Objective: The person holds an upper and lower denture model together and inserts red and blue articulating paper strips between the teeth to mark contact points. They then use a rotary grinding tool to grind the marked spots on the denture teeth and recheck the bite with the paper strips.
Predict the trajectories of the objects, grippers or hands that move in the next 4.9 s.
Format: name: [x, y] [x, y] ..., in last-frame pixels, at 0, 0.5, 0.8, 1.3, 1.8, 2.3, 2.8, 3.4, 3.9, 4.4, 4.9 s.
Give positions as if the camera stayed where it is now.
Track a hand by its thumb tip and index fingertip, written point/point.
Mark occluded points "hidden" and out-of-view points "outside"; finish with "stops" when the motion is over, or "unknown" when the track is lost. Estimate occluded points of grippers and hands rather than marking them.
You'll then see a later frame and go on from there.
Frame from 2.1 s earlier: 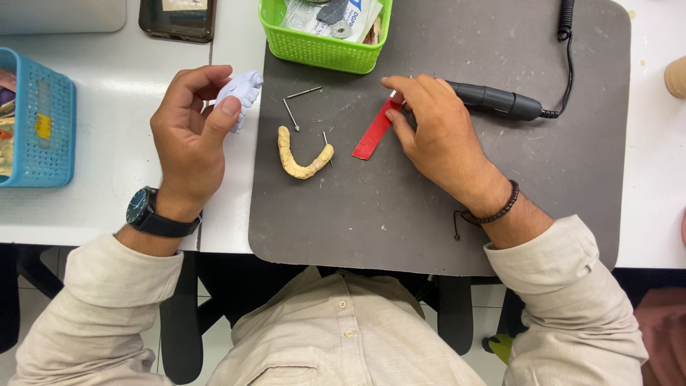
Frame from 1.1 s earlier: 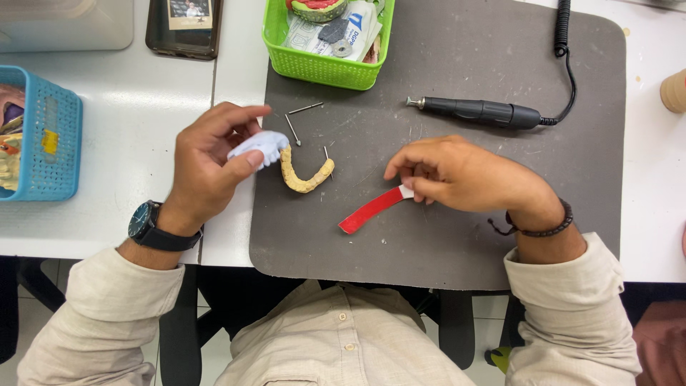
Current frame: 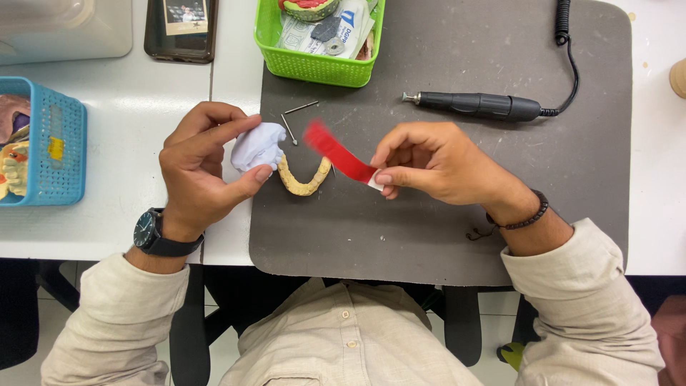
pale blue dental model: [258, 147] [263, 144] [296, 162] [306, 168] [308, 166] [303, 160] [300, 155] [301, 155] [301, 155] [301, 149] [310, 133]
yellow dental arch model: [303, 183] [303, 183] [303, 183] [303, 183] [303, 183] [303, 183] [303, 183] [303, 183] [303, 183] [303, 183] [306, 159]
red and blue articulating paper strip: [343, 158] [348, 193] [350, 193] [353, 191] [353, 188] [350, 181] [348, 177] [347, 179] [341, 185] [341, 185] [336, 176]
left hand: [268, 167]/[256, 119] [273, 161]/[259, 116] [301, 185]/[294, 144] [313, 196]/[313, 162] [311, 195]/[315, 162] [307, 195]/[308, 151] [298, 179]/[302, 152] [300, 183]/[304, 154] [293, 182]/[301, 159] [293, 178]/[303, 154] [295, 154]/[311, 119]
right hand: [382, 182]/[373, 170] [375, 193]/[378, 205] [375, 192]/[377, 205] [375, 188]/[377, 200] [373, 187]/[376, 198] [364, 179]/[373, 191] [363, 180]/[364, 180] [360, 180]/[359, 181] [358, 179]/[358, 177] [356, 147]/[355, 132] [357, 141]/[356, 126]

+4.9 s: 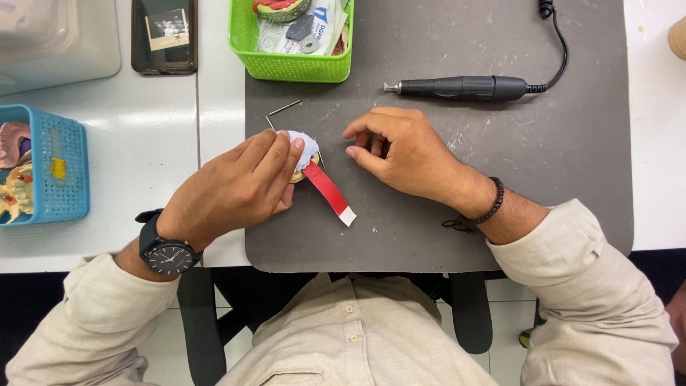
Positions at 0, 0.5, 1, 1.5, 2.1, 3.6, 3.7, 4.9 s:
pale blue dental model: [299, 149] [297, 137] [325, 84] [335, 77] [335, 75] [342, 127] [344, 139] [326, 78]
yellow dental arch model: [301, 173] [296, 162] [323, 99] [328, 86] [332, 89] [326, 135] [332, 141] [320, 64]
red and blue articulating paper strip: [330, 192] [326, 179] [381, 63] [393, 15] [408, 35] [375, 114] [366, 116] [329, 34]
left hand: [286, 172]/[298, 135] [288, 170]/[287, 123] [335, 116]/[322, 64] [315, 95]/[333, 59] [322, 110]/[328, 56] [346, 163]/[340, 96] [349, 170]/[345, 105] [340, 110]/[332, 60]
right hand: [350, 151]/[349, 136] [351, 149]/[349, 132] [346, 133]/[341, 106] [346, 134]/[357, 87] [349, 128]/[356, 100] [368, 166]/[376, 137] [374, 164]/[376, 133] [352, 131]/[361, 91]

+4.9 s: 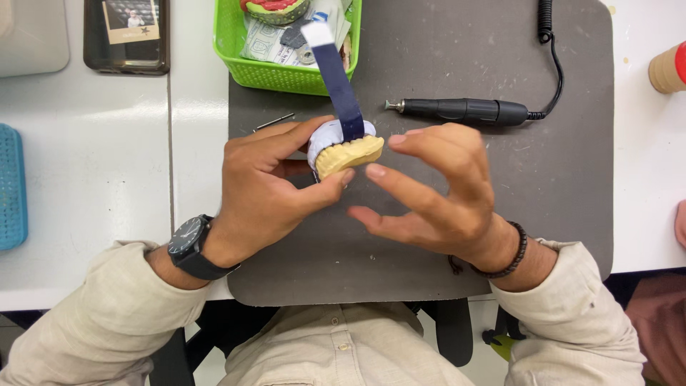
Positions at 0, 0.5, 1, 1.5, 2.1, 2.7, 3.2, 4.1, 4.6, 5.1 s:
pale blue dental model: [333, 137] [343, 129] [343, 135] [347, 137] [348, 142] [347, 134] [334, 132] [348, 147] [342, 133] [344, 131]
yellow dental arch model: [348, 155] [361, 147] [366, 146] [377, 153] [373, 162] [371, 156] [351, 153] [347, 173] [339, 161] [341, 159]
red and blue articulating paper strip: [338, 84] [348, 62] [351, 61] [349, 62] [340, 84] [344, 73] [321, 75] [397, 155] [388, 165] [389, 165]
left hand: [349, 175]/[341, 116] [335, 162]/[345, 102] [338, 162]/[338, 105] [331, 176]/[342, 110] [332, 174]/[344, 121] [328, 164]/[343, 115] [342, 180]/[322, 108] [349, 180]/[345, 125] [344, 172]/[337, 113] [348, 172]/[337, 108]
right hand: [360, 196]/[382, 165] [351, 185]/[372, 137] [349, 196]/[372, 144] [360, 188]/[366, 177] [360, 187]/[354, 189] [360, 181]/[354, 180] [350, 177]/[340, 178] [398, 164]/[412, 137] [391, 180]/[408, 159] [391, 178]/[413, 162]

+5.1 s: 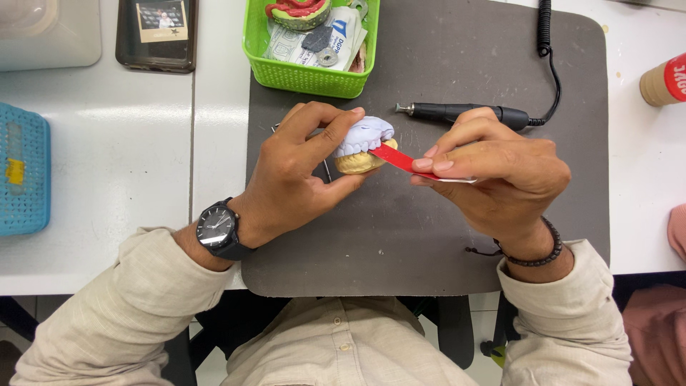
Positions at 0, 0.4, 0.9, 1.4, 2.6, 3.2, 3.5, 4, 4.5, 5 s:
pale blue dental model: [366, 134] [366, 135] [356, 122] [360, 126] [338, 118] [325, 109] [315, 101] stops
yellow dental arch model: [362, 161] [363, 161] [358, 146] [360, 150] [390, 114] [389, 116] [399, 114] [413, 97] [372, 164] [346, 211]
red and blue articulating paper strip: [413, 166] [417, 166] [462, 138] [374, 112] stops
small ivory tooth crown: hidden hidden hidden hidden hidden [226, 262] [226, 262] [226, 262] [225, 257] [285, 195]
left hand: [367, 175]/[362, 112] [367, 175]/[364, 111] [363, 162]/[355, 99] [367, 162]/[361, 101] [320, 97]/[334, 98] [314, 89]/[309, 94] [292, 104]/[275, 70] [224, 283]/[231, 247] [223, 263]/[223, 253] [279, 201]/[274, 191]
right hand: [413, 180]/[438, 163] [415, 182]/[440, 165] [457, 131]/[499, 83] [361, 172]/[367, 158] [431, 109]/[373, 101] [429, 109]/[372, 105] [444, 105]/[382, 98] [461, 90]/[394, 89] [376, 202]/[362, 144] [350, 245]/[342, 195]

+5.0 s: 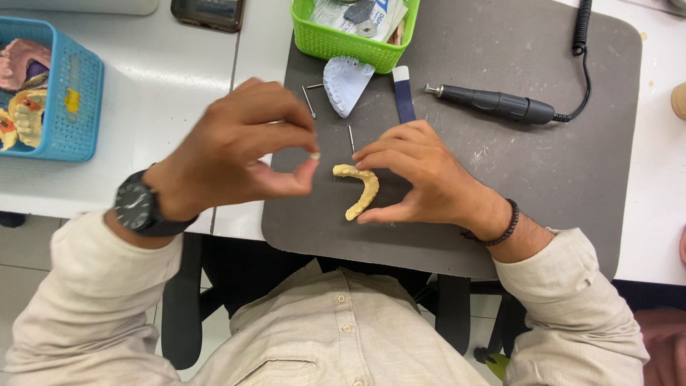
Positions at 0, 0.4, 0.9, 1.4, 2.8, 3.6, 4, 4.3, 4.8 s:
black rotary grinding tool: [494, 103] [494, 103] [494, 103] [494, 103] [494, 103] [494, 103] [494, 103] [495, 99] [495, 70]
small ivory tooth crown: [315, 157] [396, 134] [404, 132] [386, 107] [357, 59] [341, 45] [346, 52] [348, 53] [362, 84]
left hand: [308, 164]/[306, 152] [391, 137]/[393, 124] [393, 138]/[404, 116] [380, 117]/[385, 102] [356, 64]/[355, 54] [339, 50]/[337, 41] [343, 56]/[340, 46] [345, 58]/[341, 51] [355, 91]/[358, 82]
right hand: [366, 216]/[365, 167] [406, 142]/[393, 133] [410, 141]/[398, 140] [431, 115]/[438, 97] [462, 112]/[466, 86] [461, 113]/[464, 85] [464, 113]/[467, 87] [465, 114]/[469, 89] [463, 87]/[467, 56]

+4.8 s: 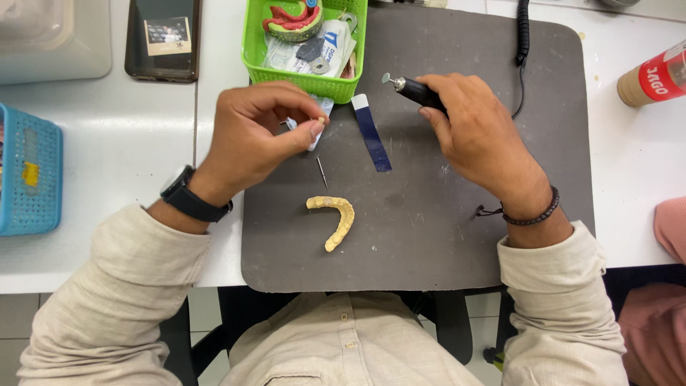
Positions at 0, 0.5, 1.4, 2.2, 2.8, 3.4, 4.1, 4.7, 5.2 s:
black rotary grinding tool: [441, 103] [417, 191] [420, 162] [429, 164] [421, 171] stops
small ivory tooth crown: [322, 120] [348, 156] [364, 178] [369, 190] [375, 201] stops
left hand: [316, 127]/[318, 117] [339, 161]/[352, 148] [354, 182]/[362, 174] [359, 193]/[365, 187] [359, 203]/[367, 199] stops
right hand: [421, 108]/[420, 79] [368, 191]/[385, 167] [379, 172]/[386, 153] [360, 209]/[411, 174] [355, 217]/[409, 189] [355, 220]/[409, 191] stops

